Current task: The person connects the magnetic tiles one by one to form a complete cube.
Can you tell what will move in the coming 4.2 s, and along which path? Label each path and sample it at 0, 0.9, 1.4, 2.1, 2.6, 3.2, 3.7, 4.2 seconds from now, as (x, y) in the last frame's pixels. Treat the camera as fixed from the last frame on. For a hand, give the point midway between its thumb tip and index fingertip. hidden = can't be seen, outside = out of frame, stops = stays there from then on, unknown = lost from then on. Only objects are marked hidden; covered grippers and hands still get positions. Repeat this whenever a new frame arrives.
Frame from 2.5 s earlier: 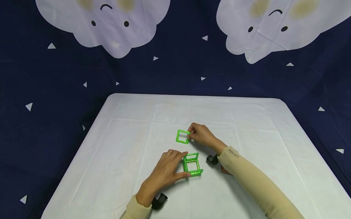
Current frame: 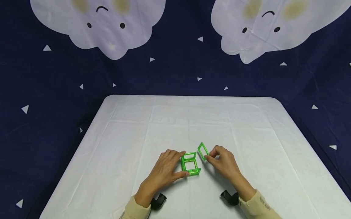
green square magnetic tile: (203, 151) (201, 161) stops
right hand: (208, 158) (207, 168) (205, 169) (206, 168) (209, 166) (219, 166) (228, 166) (231, 166)

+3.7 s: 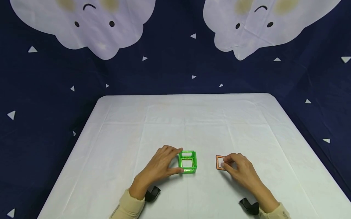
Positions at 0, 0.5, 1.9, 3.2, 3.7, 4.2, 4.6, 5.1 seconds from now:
orange square magnetic tile: (223, 162) (223, 162) (223, 164) (211, 154) (199, 152) (191, 154) (188, 157) (187, 159)
right hand: (224, 164) (227, 165) (227, 165) (216, 157) (204, 155) (195, 157) (192, 159) (192, 161)

